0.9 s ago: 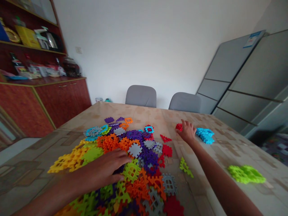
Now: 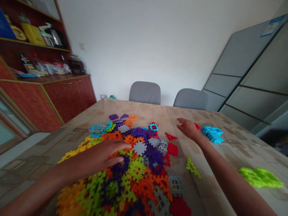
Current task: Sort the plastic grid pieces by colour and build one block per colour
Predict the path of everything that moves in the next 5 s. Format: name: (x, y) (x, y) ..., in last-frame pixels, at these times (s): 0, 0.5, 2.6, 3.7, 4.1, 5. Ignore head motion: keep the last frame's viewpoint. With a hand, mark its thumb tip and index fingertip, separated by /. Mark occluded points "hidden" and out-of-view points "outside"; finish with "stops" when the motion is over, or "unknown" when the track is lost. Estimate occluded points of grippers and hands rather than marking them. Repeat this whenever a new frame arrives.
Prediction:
purple window grid piece: (155, 156) (152, 161) outside (184, 207) outside outside
purple open frame piece: (156, 165) hidden outside outside outside outside
purple open frame piece: (112, 190) (112, 190) (112, 190) (115, 191) (125, 184) outside
left hand: (121, 159)/(131, 149) (119, 166)/(136, 152) outside/(171, 215) (112, 202)/(127, 174) (125, 198)/(137, 169) outside/(160, 215)
right hand: (176, 125)/(176, 122) (154, 171)/(149, 157) outside/(172, 208) outside/(174, 192) outside outside/(171, 215)

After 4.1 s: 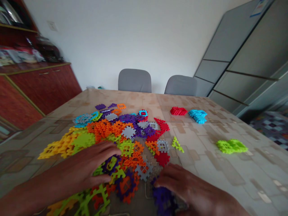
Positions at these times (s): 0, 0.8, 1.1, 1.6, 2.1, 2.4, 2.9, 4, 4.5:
purple window grid piece: (167, 205) outside stops
purple open frame piece: (161, 193) (169, 187) (169, 187) (169, 188) (169, 185) (169, 185) (169, 185) hidden hidden
purple open frame piece: (111, 164) (145, 190) (147, 188) (167, 177) (169, 184) (169, 184) (169, 184) hidden hidden
purple open frame piece: (126, 184) (126, 184) (126, 184) (126, 184) (128, 184) (128, 190) (157, 183) (169, 182) (170, 184)
purple open frame piece: (109, 149) (109, 149) (109, 149) (109, 149) (109, 149) (109, 149) (109, 149) (110, 148) (131, 161)
left hand: (113, 175)/(123, 150) (129, 206)/(144, 183) (141, 200)/(149, 184) (125, 177)/(134, 166) (124, 193)/(138, 171) (124, 200)/(142, 173) (152, 196)/(165, 159) (107, 153)/(120, 139) (130, 153)/(136, 149)
right hand: outside/(151, 191) (159, 212)/(154, 182) (153, 195)/(152, 189) (171, 173)/(166, 173) (177, 176)/(169, 174) (174, 169)/(171, 170) (179, 155)/(172, 150) (179, 196)/(157, 170) (174, 165)/(169, 163)

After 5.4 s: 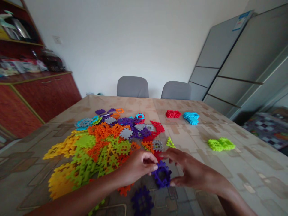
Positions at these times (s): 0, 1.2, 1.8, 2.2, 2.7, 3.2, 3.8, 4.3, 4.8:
purple window grid piece: (142, 202) (146, 205) (140, 190) (141, 187) hidden hidden hidden hidden hidden
purple window grid piece: (143, 133) (143, 133) (143, 133) (144, 133) (145, 132) (143, 140) (142, 193) (143, 196) (142, 197)
left hand: (158, 168)/(157, 168) outside/(151, 184) (134, 189)/(146, 172) (142, 133)/(143, 129) (146, 135)/(148, 126) (137, 143)/(152, 139) (142, 207)/(143, 184) (145, 214)/(141, 187) unknown
right hand: (169, 185)/(158, 157) (164, 195)/(156, 164) (165, 198)/(154, 163) (168, 190)/(157, 160) (165, 189)/(153, 167) (170, 189)/(155, 160) (168, 174)/(159, 160) (167, 173)/(160, 162) (166, 171)/(160, 161)

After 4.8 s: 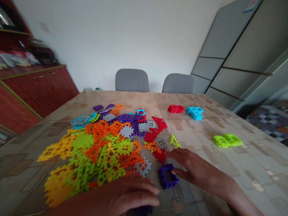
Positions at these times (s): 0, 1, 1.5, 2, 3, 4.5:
purple window grid piece: (146, 199) (144, 201) (145, 199) (146, 198) (145, 185) (145, 185)
purple window grid piece: hidden (136, 129) (136, 129) (136, 129) (134, 129) (127, 150)
right hand: (171, 171)/(164, 160) (172, 171)/(165, 161) (172, 171)/(166, 162) (172, 171)/(166, 163) (170, 167)/(162, 163) (151, 134)/(144, 134)

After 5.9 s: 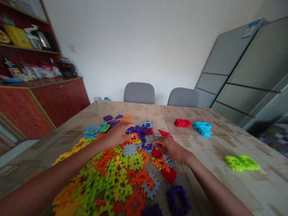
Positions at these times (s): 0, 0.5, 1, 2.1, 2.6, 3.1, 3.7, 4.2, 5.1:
purple open frame piece: (178, 200) (178, 200) (178, 200) (178, 200) (178, 200) (178, 200) (180, 202) (191, 143) (194, 140)
purple window grid piece: (133, 130) (133, 129) outside outside (158, 194) (158, 173) (158, 157) (175, 137) (183, 139)
left hand: (133, 135)/(137, 128) (136, 134)/(138, 124) outside/(164, 205) (153, 211)/(158, 204) unknown
right hand: (157, 147)/(152, 148) (159, 146)/(154, 147) (160, 146)/(156, 146) (160, 145)/(155, 144) (153, 145)/(148, 146) outside/(171, 182) outside/(166, 185) (192, 149)/(190, 143) (207, 137)/(200, 127)

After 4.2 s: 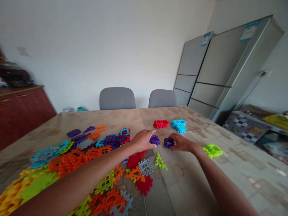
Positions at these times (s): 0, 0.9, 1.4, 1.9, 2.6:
purple window grid piece: (155, 140) (164, 140) (165, 140) stops
left hand: (156, 142)/(156, 134) (165, 142)/(164, 136) (167, 142)/(165, 136) (167, 143)/(166, 136) (169, 143)/(168, 137)
right hand: (171, 149)/(168, 143) (182, 134)/(176, 125) (174, 144)/(166, 136) (179, 135)/(172, 127) (173, 143)/(166, 137)

